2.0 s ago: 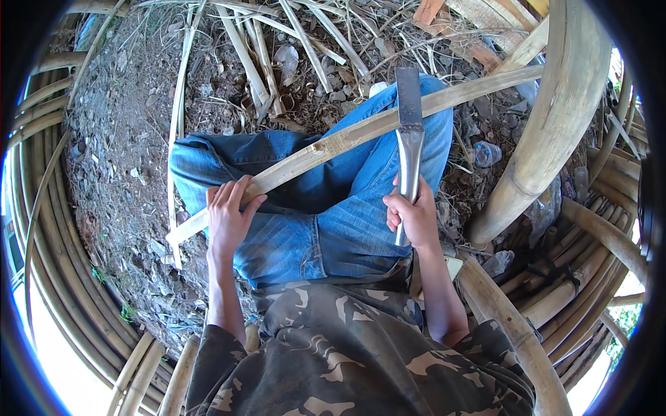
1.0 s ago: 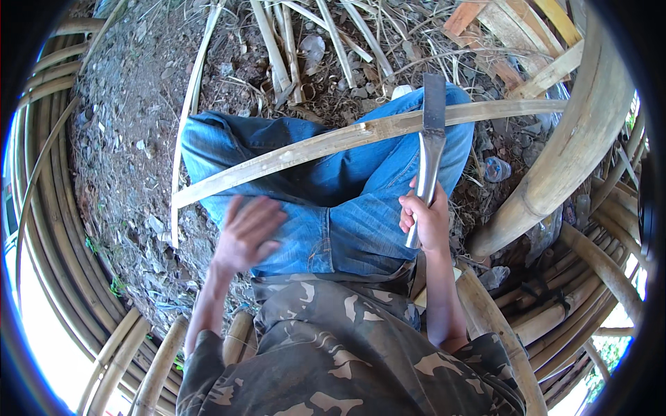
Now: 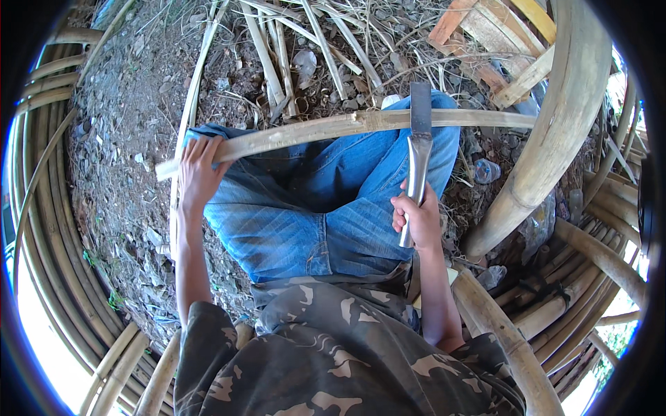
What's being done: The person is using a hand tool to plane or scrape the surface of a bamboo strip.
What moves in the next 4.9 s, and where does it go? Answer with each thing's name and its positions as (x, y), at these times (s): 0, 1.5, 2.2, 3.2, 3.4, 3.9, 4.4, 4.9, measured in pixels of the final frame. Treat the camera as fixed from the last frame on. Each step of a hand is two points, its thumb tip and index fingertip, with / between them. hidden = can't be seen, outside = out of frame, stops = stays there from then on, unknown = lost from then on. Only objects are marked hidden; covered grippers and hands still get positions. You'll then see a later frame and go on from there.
long flat bamboo strip: (349, 124) (372, 141) (372, 142) (369, 141) (349, 153) (344, 149) (359, 136) (360, 137)
metal-handled machete knife: (418, 159) (427, 172) (421, 170) (457, 165) (378, 182) (368, 176) (411, 165) (327, 195)
left hand: (236, 160)/(223, 136) (250, 187)/(247, 178) (256, 182)/(250, 179) (256, 176)/(249, 180) stops
right hand: (395, 197)/(404, 186) (409, 212)/(413, 204) (395, 216)/(399, 204) (402, 207)/(404, 202) (379, 224)/(381, 215) (371, 216)/(373, 203) (379, 214)/(383, 204) (350, 228)/(350, 219)

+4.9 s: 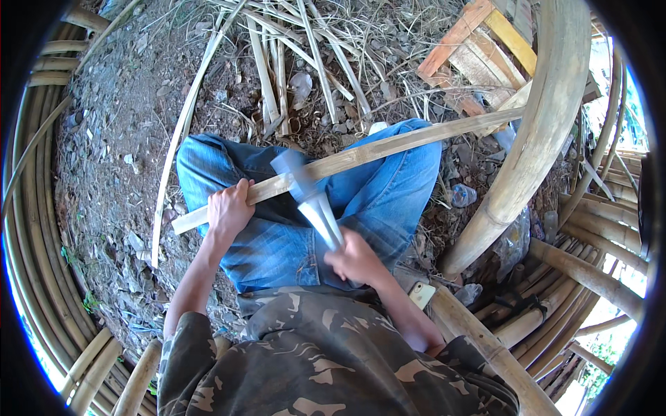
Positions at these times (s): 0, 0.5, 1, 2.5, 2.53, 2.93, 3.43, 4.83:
metal-handled machete knife: (317, 211) (390, 185) (448, 181) (413, 189) (409, 189) (405, 185) (412, 183) (383, 191)
left hand: (252, 188)/(244, 191) (265, 199)/(245, 195) (271, 199)/(247, 196) (265, 196)/(250, 178) (268, 195)/(252, 178) (289, 193)/(269, 181) (283, 194)/(258, 190) (264, 183)/(256, 188)
right hand: (337, 243)/(337, 235) (376, 229)/(382, 218) (392, 228)/(396, 218) (399, 227)/(406, 217) (394, 228)/(401, 218) (387, 225)/(394, 218) (395, 217)/(402, 213) (369, 232)/(372, 224)

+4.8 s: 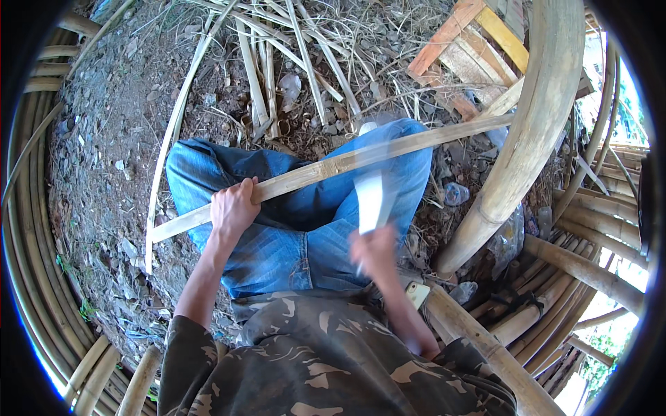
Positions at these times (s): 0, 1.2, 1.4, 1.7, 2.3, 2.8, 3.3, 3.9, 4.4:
long flat bamboo strip: (331, 166) (326, 172) (321, 176) (311, 179) (333, 174) (329, 173) (328, 173) (317, 177) (317, 177)
metal-handled machete knife: (373, 192) (424, 180) (348, 199) (339, 205) (331, 211) (418, 181) stops
left hand: (253, 187)/(246, 193) (254, 198)/(253, 186) (253, 200)/(252, 187) (254, 198)/(252, 189) (255, 197)/(251, 191) (313, 189)/(297, 167) (316, 171)/(305, 170) (293, 150)/(290, 152) (355, 302)/(381, 305)
right hand: (359, 233)/(363, 225) (387, 221)/(388, 209) (349, 238)/(350, 230) (348, 242)/(351, 237) (345, 243)/(349, 233) (393, 212)/(399, 201) stops

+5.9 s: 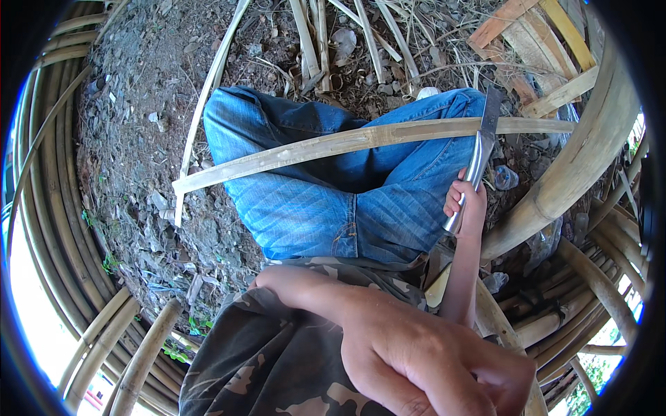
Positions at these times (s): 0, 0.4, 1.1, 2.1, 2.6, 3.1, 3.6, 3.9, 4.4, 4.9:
long flat bamboo strip: (369, 137) (369, 137) (369, 137) (369, 137) (369, 137) (369, 137) (369, 137) (384, 127) (394, 125) (390, 126)
metal-handled machete knife: (479, 158) (480, 158) (480, 159) (451, 158) (451, 162) (451, 162) (451, 153) (442, 168) (471, 173) (422, 175)
left hand: outside outside (267, 163)/(302, 132) (265, 161)/(309, 122) (238, 153)/(292, 112) (298, 174)/(282, 137) (223, 184)/(215, 161) (250, 166)/(243, 140) (257, 161)/(249, 138) (262, 160)/(255, 139)
right hand: (456, 181)/(461, 175) (457, 180)/(462, 174) (458, 180)/(462, 175) (444, 193)/(469, 173) (303, 263)/(296, 205) (374, 179)/(370, 159) (444, 180)/(461, 153) (440, 180)/(438, 165) (457, 180)/(447, 182) (412, 188)/(408, 193)

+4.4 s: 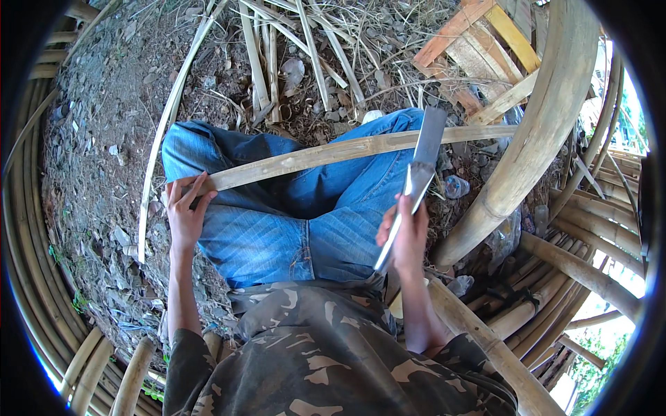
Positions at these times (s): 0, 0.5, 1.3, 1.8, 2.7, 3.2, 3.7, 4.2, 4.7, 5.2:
metal-handled machete knife: (416, 187) (369, 196) (407, 194) (428, 180) (415, 180) (361, 190) (427, 174) (361, 190) (424, 189) (400, 184)
right hand: (404, 195)/(395, 199) (361, 209)/(359, 214) (399, 216)/(391, 218) (404, 195)/(402, 195) (400, 196)/(394, 201) (345, 211)/(348, 211) (409, 187)/(402, 189) (347, 216)/(351, 218) (399, 203)/(393, 211) (385, 203)/(382, 205)

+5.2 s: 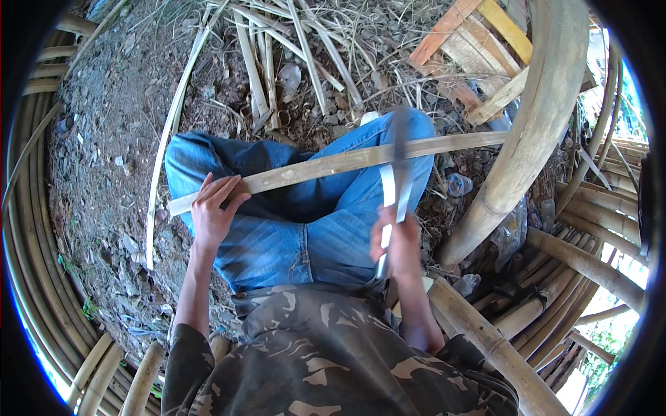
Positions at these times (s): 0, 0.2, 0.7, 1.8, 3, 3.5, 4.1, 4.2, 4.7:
long flat bamboo strip: (337, 163) (319, 168) (337, 163) (332, 166) (340, 163) (331, 168) (342, 164) (350, 161) (331, 165)
metal-handled machete knife: (396, 187) (351, 205) (429, 190) (415, 184) (415, 181) (354, 200) (417, 183) (343, 203) (416, 179)
left hand: (246, 197)/(238, 178) (249, 194)/(239, 175) (259, 193)/(250, 174) (203, 215)/(192, 189) (236, 201)/(228, 181) (238, 201)/(229, 182) (241, 201)/(231, 181) (240, 199)/(230, 180) (242, 206)/(234, 188)
right hand: (383, 207)/(381, 209) (343, 234)/(345, 230) (401, 204)/(393, 209) (405, 197)/(403, 203) (383, 205)/(383, 209) (348, 221)/(353, 222) (369, 211)/(369, 215) (345, 222)/(347, 224) (407, 189)/(406, 191)

